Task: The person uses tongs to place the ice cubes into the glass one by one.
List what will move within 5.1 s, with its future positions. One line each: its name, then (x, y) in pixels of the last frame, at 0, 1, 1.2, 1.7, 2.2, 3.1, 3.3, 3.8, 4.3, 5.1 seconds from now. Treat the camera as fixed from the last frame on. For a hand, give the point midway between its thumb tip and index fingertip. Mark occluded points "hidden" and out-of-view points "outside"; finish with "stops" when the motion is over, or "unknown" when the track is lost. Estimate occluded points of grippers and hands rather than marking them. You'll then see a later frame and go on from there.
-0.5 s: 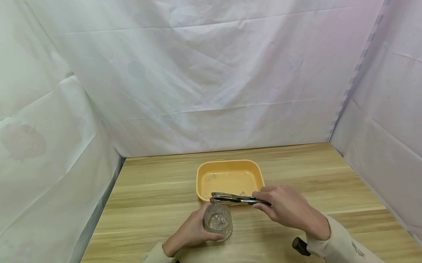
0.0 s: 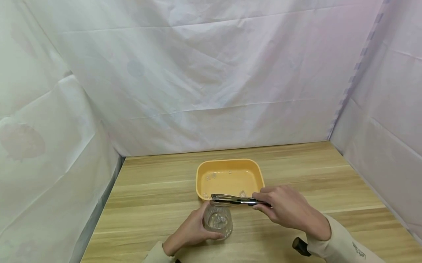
metal tongs with black grips: (239, 200) (241, 198) (241, 198) (242, 194) (249, 186) (260, 188) (259, 188) (259, 188) (259, 186) (257, 182)
clear ice cube: (243, 194) (243, 194) (243, 194) (243, 194) (243, 194) (243, 194) (243, 194) (243, 194) (244, 190) (242, 184)
right hand: (255, 208) (256, 204) (257, 203) (258, 199) (262, 191) (271, 196) (271, 196) (271, 196) (270, 194) (268, 190)

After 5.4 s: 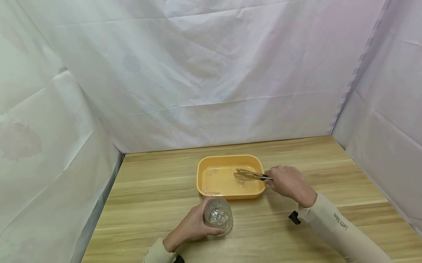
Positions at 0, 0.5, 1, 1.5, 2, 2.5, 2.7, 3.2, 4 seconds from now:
metal tongs with black grips: (256, 176) (257, 176) (257, 178) (256, 177) (256, 176) (256, 175) (256, 174) (255, 174) (248, 179)
clear ice cube: (241, 180) (241, 179) (239, 178) (239, 177) (239, 176) (239, 174) (239, 172) (236, 172) (227, 176)

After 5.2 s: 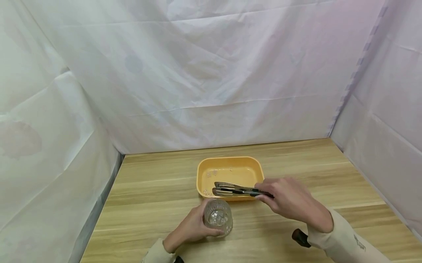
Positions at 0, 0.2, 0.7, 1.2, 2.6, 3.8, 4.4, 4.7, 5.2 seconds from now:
metal tongs with black grips: hidden (239, 193) (239, 197) (238, 199) (241, 193) (253, 173) (249, 172) (247, 172) (246, 172)

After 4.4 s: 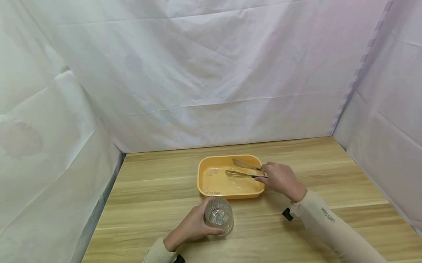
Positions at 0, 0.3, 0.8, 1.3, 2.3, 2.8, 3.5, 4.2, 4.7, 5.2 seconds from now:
metal tongs with black grips: (250, 171) (248, 171) (246, 171) (247, 169) (250, 169) (250, 167) (244, 173) (240, 187) (239, 193) (238, 195)
clear ice cube: hidden hidden (231, 168) (231, 167) (232, 166) (232, 163) (222, 169) (216, 185) (215, 191) (214, 194)
right hand: (261, 179) (258, 177) (256, 177) (257, 177) (259, 176) (261, 176) (261, 184) (260, 197) (261, 204) (257, 204)

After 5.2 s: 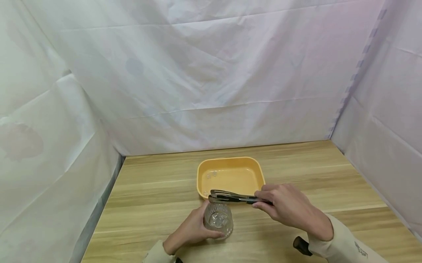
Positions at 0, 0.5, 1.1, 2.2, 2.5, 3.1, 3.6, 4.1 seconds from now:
metal tongs with black grips: (237, 198) (238, 195) (240, 177) (236, 173) (233, 173) stops
right hand: (256, 207) (255, 203) (253, 186) (245, 179) (242, 180) stops

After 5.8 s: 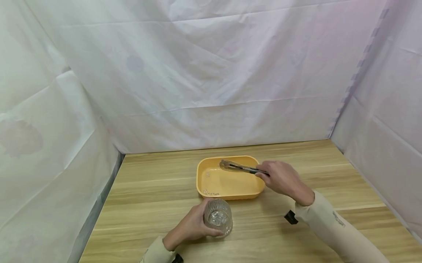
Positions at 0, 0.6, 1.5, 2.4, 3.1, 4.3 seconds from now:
metal tongs with black grips: (245, 169) (244, 177) (242, 181) (229, 176) (227, 173) (232, 175)
clear ice cube: (224, 165) (219, 174) (222, 193) stops
right hand: (258, 177) (263, 187) (257, 190) (238, 181) (235, 180) (241, 181)

